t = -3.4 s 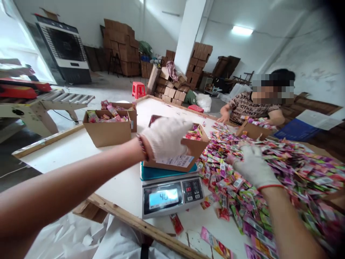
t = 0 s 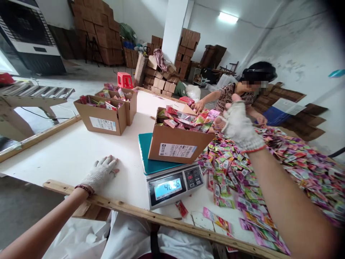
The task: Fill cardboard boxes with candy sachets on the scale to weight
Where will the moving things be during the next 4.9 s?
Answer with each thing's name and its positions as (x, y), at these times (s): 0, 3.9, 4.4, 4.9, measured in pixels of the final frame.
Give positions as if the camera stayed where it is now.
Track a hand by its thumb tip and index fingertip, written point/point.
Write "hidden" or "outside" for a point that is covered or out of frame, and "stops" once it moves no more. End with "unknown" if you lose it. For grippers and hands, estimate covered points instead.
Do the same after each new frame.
left hand: (115, 168)/(117, 160) (117, 176)/(117, 173) (115, 178)/(116, 172) (117, 177)/(116, 175)

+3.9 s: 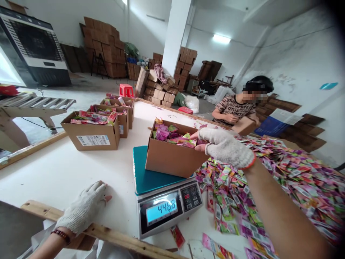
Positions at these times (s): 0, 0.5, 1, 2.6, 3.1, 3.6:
right hand: (196, 145)/(189, 141) (214, 122)/(207, 122) (204, 147)/(203, 146) (225, 129)/(224, 122) (212, 123)/(216, 124) (236, 121)/(232, 117)

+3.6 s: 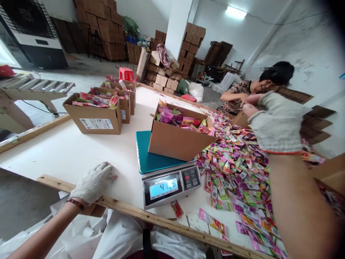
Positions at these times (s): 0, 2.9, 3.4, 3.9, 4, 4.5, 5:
plain cardboard box of candy: (180, 135) hidden (94, 123) (98, 115) (99, 114) (94, 115) (94, 115)
plain cardboard box of candy: (252, 108) (252, 108) (189, 105) (189, 105) (191, 105) (178, 135) (179, 135)
right hand: (245, 103)/(240, 100) (212, 171)/(214, 166) (185, 108)/(187, 105) (201, 111)/(203, 111) (205, 112)/(208, 113) (205, 132)/(209, 124) (210, 109)/(217, 98)

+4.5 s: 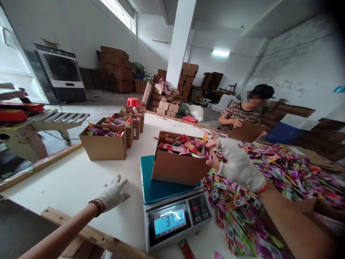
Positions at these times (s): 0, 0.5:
left hand: (125, 194)/(126, 180) (127, 201)/(128, 188)
right hand: (207, 157)/(209, 148) (208, 134)/(214, 124)

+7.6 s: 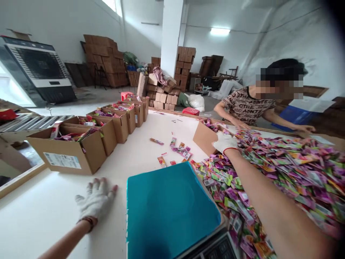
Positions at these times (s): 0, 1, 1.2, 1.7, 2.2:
plain cardboard box of candy: (208, 137) (190, 257) hidden hidden hidden
right hand: (213, 140)/(217, 134) (243, 236)/(238, 213) (304, 244)/(294, 175) (177, 178)/(179, 146) (190, 186)/(200, 197)

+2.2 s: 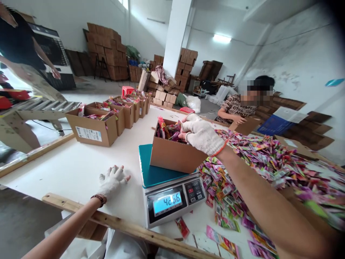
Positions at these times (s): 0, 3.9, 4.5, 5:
left hand: (128, 173)/(123, 165) (110, 187)/(106, 189) stops
right hand: (181, 135)/(185, 137) (184, 146)/(184, 137) (229, 126)/(230, 116) (175, 136)/(181, 140)

